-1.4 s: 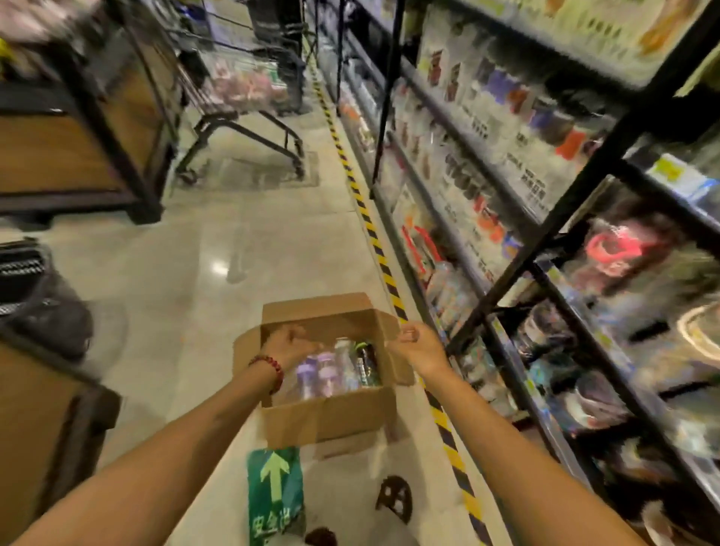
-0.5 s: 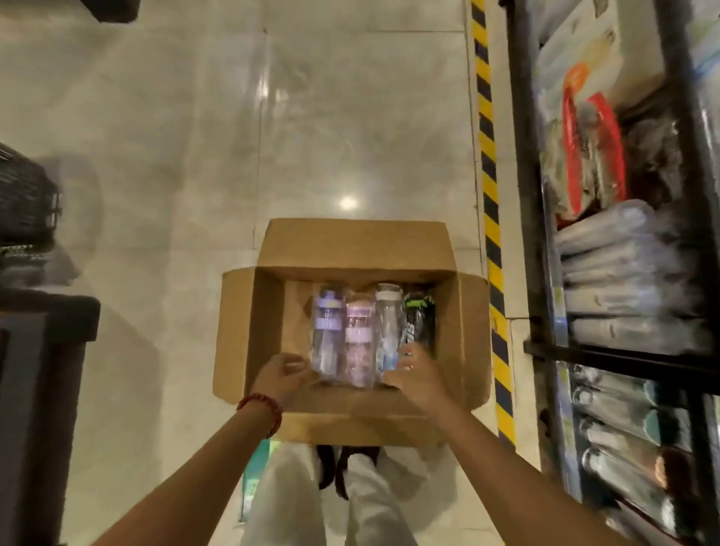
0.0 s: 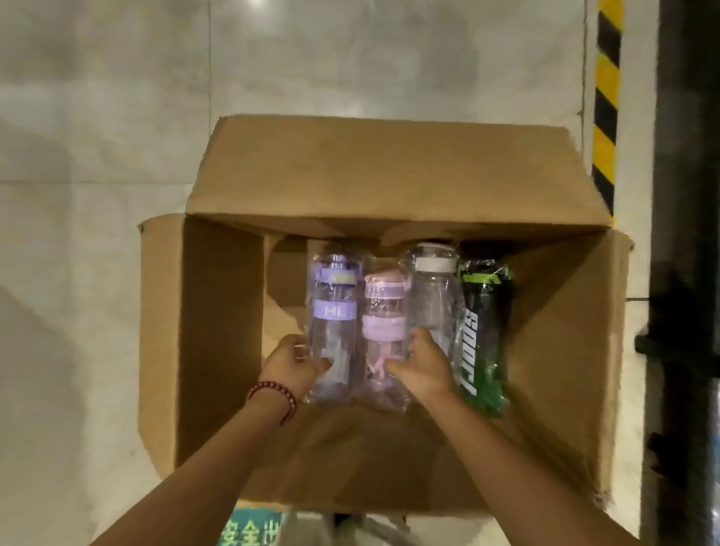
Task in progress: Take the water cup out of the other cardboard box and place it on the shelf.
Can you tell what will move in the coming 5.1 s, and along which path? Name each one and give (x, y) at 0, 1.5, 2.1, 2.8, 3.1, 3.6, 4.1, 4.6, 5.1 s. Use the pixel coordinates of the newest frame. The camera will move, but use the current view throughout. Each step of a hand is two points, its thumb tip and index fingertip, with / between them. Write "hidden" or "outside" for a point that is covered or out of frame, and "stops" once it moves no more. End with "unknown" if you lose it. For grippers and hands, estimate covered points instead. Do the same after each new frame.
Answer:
purple water bottle: (334, 326) (243, 405) hidden hidden hidden hidden hidden hidden hidden
pink water bottle: (384, 338) outside hidden hidden hidden hidden hidden hidden hidden
left hand: (329, 360)/(308, 339) (415, 540)/(219, 272) unknown

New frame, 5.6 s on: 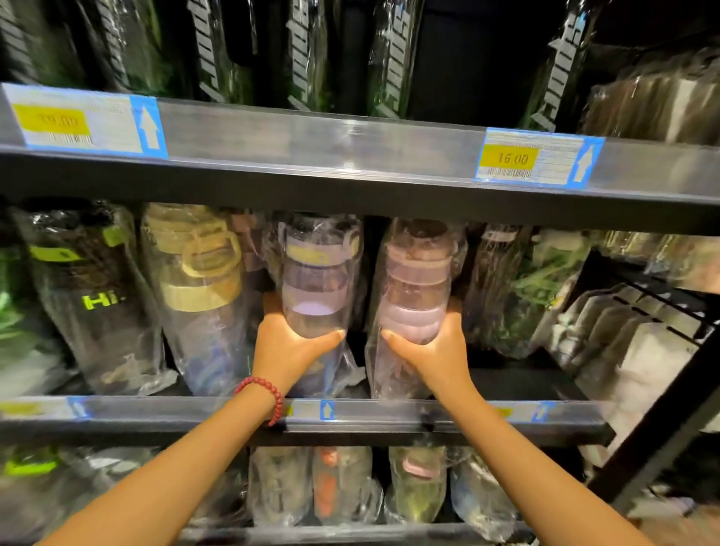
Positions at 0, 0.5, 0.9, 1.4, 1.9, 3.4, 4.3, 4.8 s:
pink water bottle: (411, 313) (393, 310) stops
left hand: (346, 328)/(310, 319) (344, 339)/(286, 318) (325, 349)/(276, 315) outside/(39, 524) unknown
right hand: (379, 335)/(416, 313) (358, 336)/(403, 316) (386, 333)/(427, 300) outside/(144, 491) outside outside outside outside

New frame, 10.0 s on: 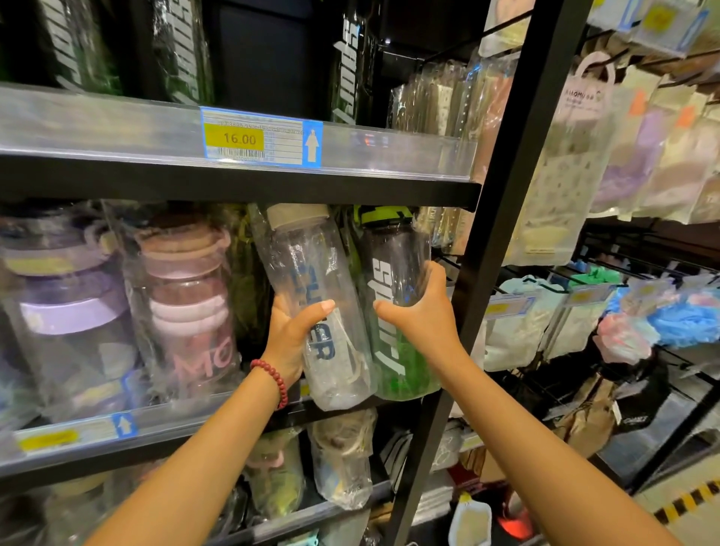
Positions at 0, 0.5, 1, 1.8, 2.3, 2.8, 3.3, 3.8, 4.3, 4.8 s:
clear CHEER water bottle: (317, 304) (314, 303) (314, 299) (320, 293) (318, 282) (319, 281) (323, 285) (306, 290) (298, 291) (295, 290)
green and black sport bottle: (398, 302) (397, 313) (406, 332) (422, 368) (418, 369) (415, 376) (411, 375) (387, 350) (382, 304) (379, 296)
left hand: (336, 306)/(314, 274) (327, 302)/(325, 289) (325, 297)/(326, 292) (338, 284)/(329, 274) (348, 279)/(337, 277) (350, 278)/(340, 283) (347, 292)/(335, 302) (330, 312)/(313, 303) (324, 316)/(307, 302) (320, 317)/(306, 303)
right hand: (374, 300)/(417, 257) (377, 317)/(416, 270) (385, 341)/(421, 290) (400, 369)/(433, 328) (402, 378)/(427, 333) (399, 387)/(424, 340) (394, 391)/(420, 339) (368, 361)/(399, 318) (359, 304)/(408, 265) (355, 306)/(400, 254)

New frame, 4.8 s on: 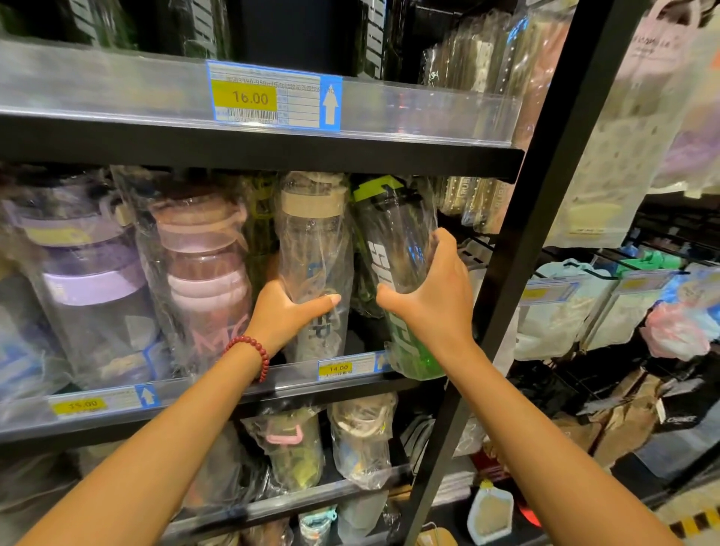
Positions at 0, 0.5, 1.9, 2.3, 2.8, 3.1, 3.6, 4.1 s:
green and black sport bottle: (402, 277) (405, 290) (443, 244) (407, 265) (388, 267) (389, 268) stops
left hand: (340, 297)/(325, 282) (339, 296)/(323, 283) (333, 293)/(323, 282) (336, 295)/(322, 280) (334, 298)/(298, 278) (334, 304)/(297, 289) (227, 334)/(207, 318) (56, 369)/outside
right hand: (376, 286)/(427, 232) (383, 300)/(412, 251) (385, 288)/(463, 251) (369, 307)/(423, 256) (365, 297)/(395, 263) (367, 302)/(401, 257) (327, 341)/(356, 288) (179, 344)/(255, 273)

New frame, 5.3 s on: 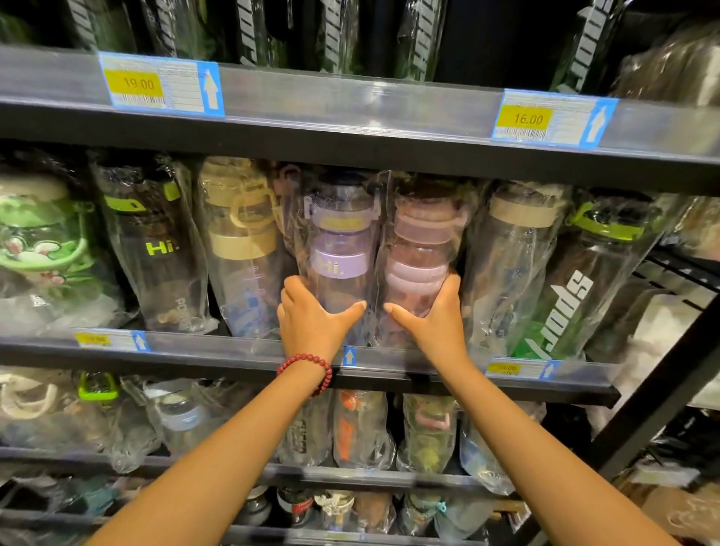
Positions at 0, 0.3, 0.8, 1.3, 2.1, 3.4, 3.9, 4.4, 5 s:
green bunny bottle: (47, 250) (47, 250) (47, 250) (47, 250) (47, 250) (53, 251) (61, 245) (52, 245) (55, 245)
left hand: (363, 300)/(306, 286) (337, 316)/(295, 271) (168, 296)/(112, 264) (194, 290)/(133, 249) (190, 289)/(153, 271) (9, 273)/outside (12, 285)/(11, 248) outside/(9, 247) (3, 286)/outside
right hand: (382, 307)/(428, 280) (397, 330)/(440, 289) (230, 321)/(271, 266) (232, 304)/(271, 284) (221, 303)/(269, 289) (30, 290)/(93, 258) (37, 281)/(95, 251) (45, 286)/(82, 249) (45, 287)/(87, 256)

